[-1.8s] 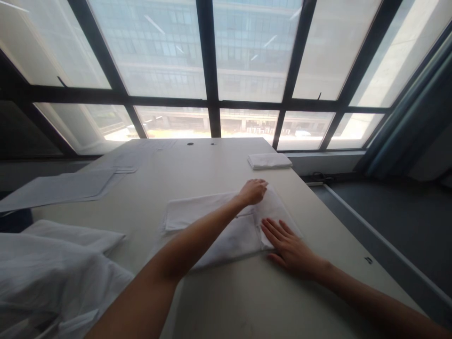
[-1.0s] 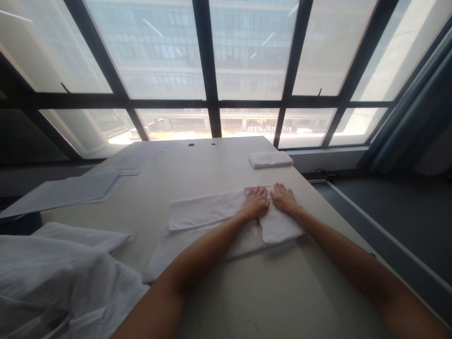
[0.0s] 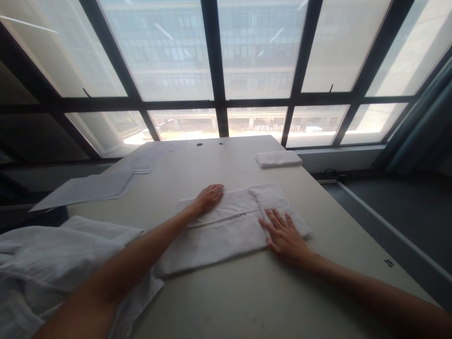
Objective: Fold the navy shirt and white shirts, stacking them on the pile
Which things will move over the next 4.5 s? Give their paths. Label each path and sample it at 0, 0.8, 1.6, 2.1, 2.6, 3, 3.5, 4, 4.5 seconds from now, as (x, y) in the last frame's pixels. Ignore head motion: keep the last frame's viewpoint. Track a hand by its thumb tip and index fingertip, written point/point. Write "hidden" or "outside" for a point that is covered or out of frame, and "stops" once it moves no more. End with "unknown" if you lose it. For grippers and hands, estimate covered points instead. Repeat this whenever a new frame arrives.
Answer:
white shirt: (230, 227) (246, 231) (246, 229) (255, 222) (264, 207) stops
left hand: (222, 193)/(224, 187) (194, 229)/(211, 233) (208, 222)/(222, 225) (212, 233)/(225, 235) (239, 196)/(234, 204) (239, 209)/(238, 201) (235, 211)/(232, 197) (237, 209)/(235, 192) (239, 203)/(242, 194)
right hand: (268, 238)/(259, 220) (277, 251)/(256, 235) (247, 282)/(238, 274) (270, 260)/(263, 263) (286, 208)/(285, 211) (289, 205)/(287, 204) (290, 206)/(292, 197) (296, 221)/(298, 208) (296, 220)/(293, 208)

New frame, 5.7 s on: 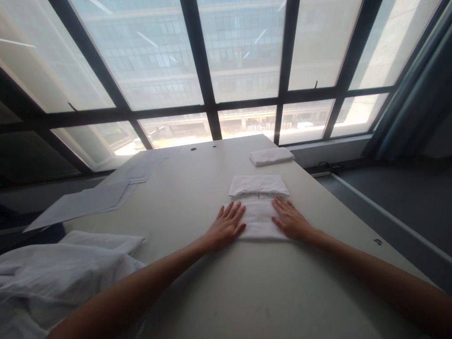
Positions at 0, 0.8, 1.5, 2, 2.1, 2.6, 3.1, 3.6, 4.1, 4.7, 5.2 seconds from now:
left hand: (245, 225)/(245, 208) (239, 183)/(236, 186) (231, 218)/(225, 220) (230, 215)/(230, 210) (231, 212)/(233, 206) (259, 236)/(261, 215) (221, 208)/(221, 215) (232, 214)/(235, 212) (252, 236)/(252, 217) (234, 190)/(231, 190) (239, 193)/(237, 185)
right hand: (274, 218)/(272, 203) (275, 187)/(278, 180) (286, 197)/(287, 196) (287, 202)/(287, 196) (288, 201)/(287, 195) (264, 225)/(262, 208) (276, 220)/(276, 205) (278, 218)/(276, 204) (276, 216)/(275, 203) (272, 184)/(275, 182) (276, 197)/(267, 186)

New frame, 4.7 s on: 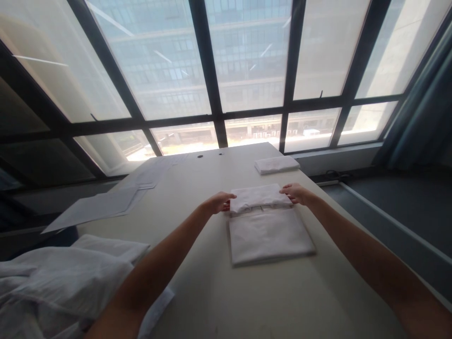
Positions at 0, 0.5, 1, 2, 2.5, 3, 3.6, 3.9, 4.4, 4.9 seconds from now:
white shirt: (267, 223) (267, 224) (266, 219) (269, 236) (271, 237) (273, 235) (270, 239) (271, 240) (271, 238) (259, 229)
left hand: (239, 197)/(236, 197) (244, 201)/(242, 193) (242, 211)/(238, 190) (243, 233)/(248, 225) (257, 222)/(266, 215) (276, 257)/(279, 233) (238, 220)/(230, 231) (239, 220)/(232, 227) (238, 248)/(232, 257) (228, 253)/(224, 257)
right hand: (277, 192)/(281, 190) (282, 207)/(273, 195) (280, 205)/(280, 195) (289, 224)/(281, 215) (289, 208)/(277, 203) (281, 215)/(279, 206) (293, 215)/(298, 224) (294, 214)/(297, 221) (301, 220)/(300, 218) (289, 232)/(286, 215)

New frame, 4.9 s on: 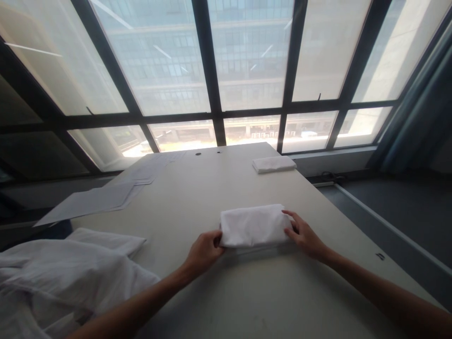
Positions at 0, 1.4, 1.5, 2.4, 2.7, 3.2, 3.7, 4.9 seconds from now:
white shirt: (255, 226) (252, 223) (253, 225) (249, 226) (256, 227) (251, 229) (249, 229) (245, 207)
left hand: (225, 249)/(220, 252) (252, 223)/(251, 208) (252, 223)/(246, 208) (250, 242)/(251, 221) (233, 231)/(233, 216) (224, 223)/(222, 216) (225, 227)/(216, 206) (228, 216)/(232, 213)
right hand: (284, 229)/(282, 213) (255, 217)/(255, 205) (259, 213)/(262, 201) (256, 227)/(252, 211) (281, 209)/(282, 202) (276, 216)/(273, 213) (270, 218)/(270, 210) (276, 203)/(261, 205)

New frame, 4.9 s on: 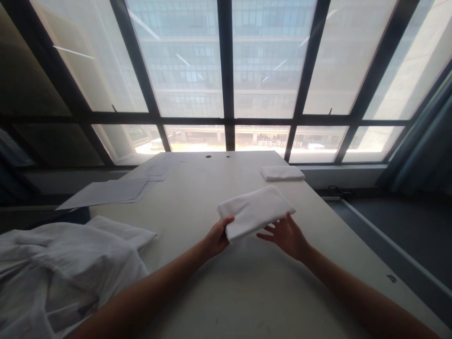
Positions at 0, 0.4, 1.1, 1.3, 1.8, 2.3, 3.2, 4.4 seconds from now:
white shirt: (255, 211) (262, 208) (284, 162) (280, 163) (281, 167) (281, 168) stops
left hand: (236, 218)/(240, 216) (239, 216)/(237, 206) (237, 217)/(239, 215) (235, 218)/(238, 215) (235, 218)/(238, 215) (237, 219)/(240, 217) (241, 232)/(246, 223) (212, 228)/(214, 218)
right hand: (286, 210)/(270, 211) (273, 208)/(270, 201) (288, 163)/(287, 158) (285, 162)/(284, 160) (284, 166)/(284, 164) unknown

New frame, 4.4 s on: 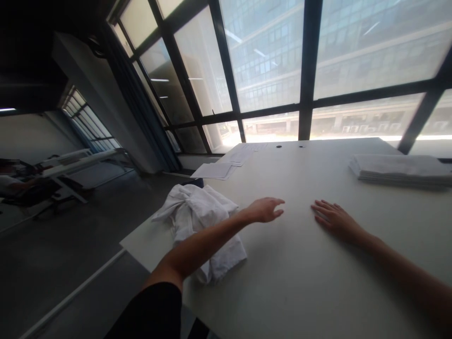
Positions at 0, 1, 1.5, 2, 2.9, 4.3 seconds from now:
white shirt: (203, 226) (206, 232) (253, 217) (316, 234) (313, 231) (311, 232)
left hand: (282, 212)/(284, 203) (190, 202)/(195, 197) (193, 199)/(197, 195) (255, 204)/(260, 206) (279, 217)/(285, 216) (284, 229)/(290, 213)
right hand: (316, 218)/(310, 208) (237, 240)/(225, 233) (303, 202)/(301, 195) unknown

